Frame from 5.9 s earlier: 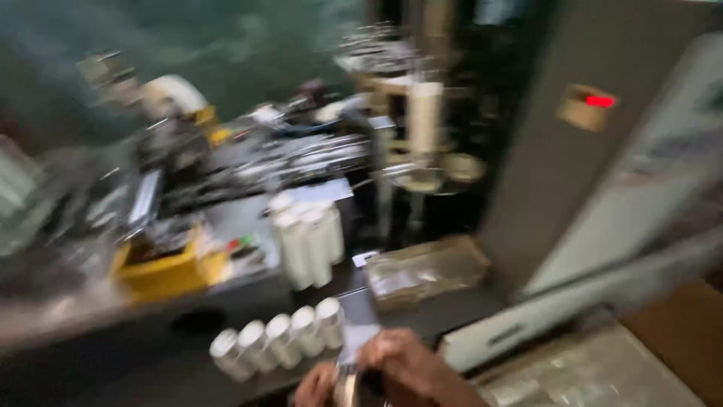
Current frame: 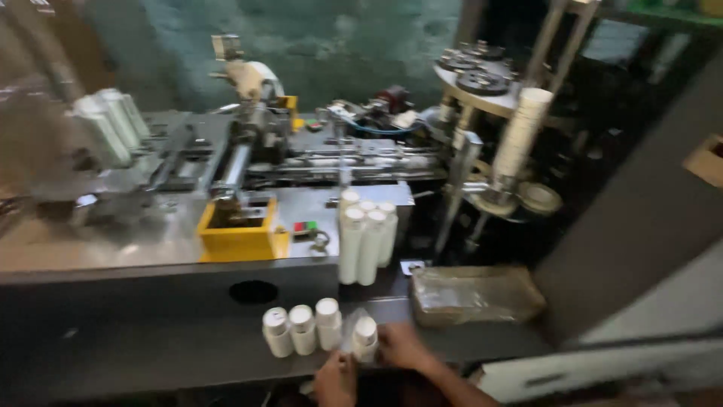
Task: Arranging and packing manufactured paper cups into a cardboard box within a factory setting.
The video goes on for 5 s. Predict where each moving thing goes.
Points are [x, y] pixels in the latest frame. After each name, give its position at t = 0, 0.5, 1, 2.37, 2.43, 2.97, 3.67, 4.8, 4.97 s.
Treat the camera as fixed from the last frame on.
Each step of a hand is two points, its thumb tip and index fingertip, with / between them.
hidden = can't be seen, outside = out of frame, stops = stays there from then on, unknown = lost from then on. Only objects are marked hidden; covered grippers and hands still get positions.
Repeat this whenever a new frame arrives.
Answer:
short stack of white paper cups: [365, 339] outside hidden hidden hidden hidden hidden hidden hidden
short stack of white paper cups: [329, 323] [329, 323] [329, 323] [329, 323] [329, 323] [329, 323] [362, 347] hidden hidden
clear plastic sleeve: hidden hidden hidden [375, 381] [373, 384] [369, 395] [358, 322] hidden hidden
right hand: [376, 341]/[372, 341] [390, 376]/[385, 378] outside [402, 366]/[404, 357] [404, 368]/[402, 361] [381, 373]/[381, 384] [369, 347]/[362, 340] [460, 309]/[455, 300] [456, 312]/[459, 309]

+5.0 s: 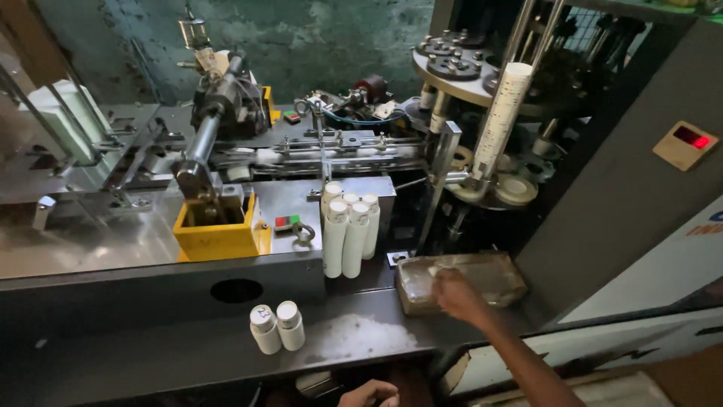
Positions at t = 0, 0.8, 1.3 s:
clear plastic sleeve: [435, 272] [367, 379] hidden
left hand: [392, 394]/[390, 389] [358, 382]/[351, 394] [350, 399]/outside
right hand: [434, 300]/[437, 297] [388, 385]/[385, 372] [365, 406]/[367, 404]

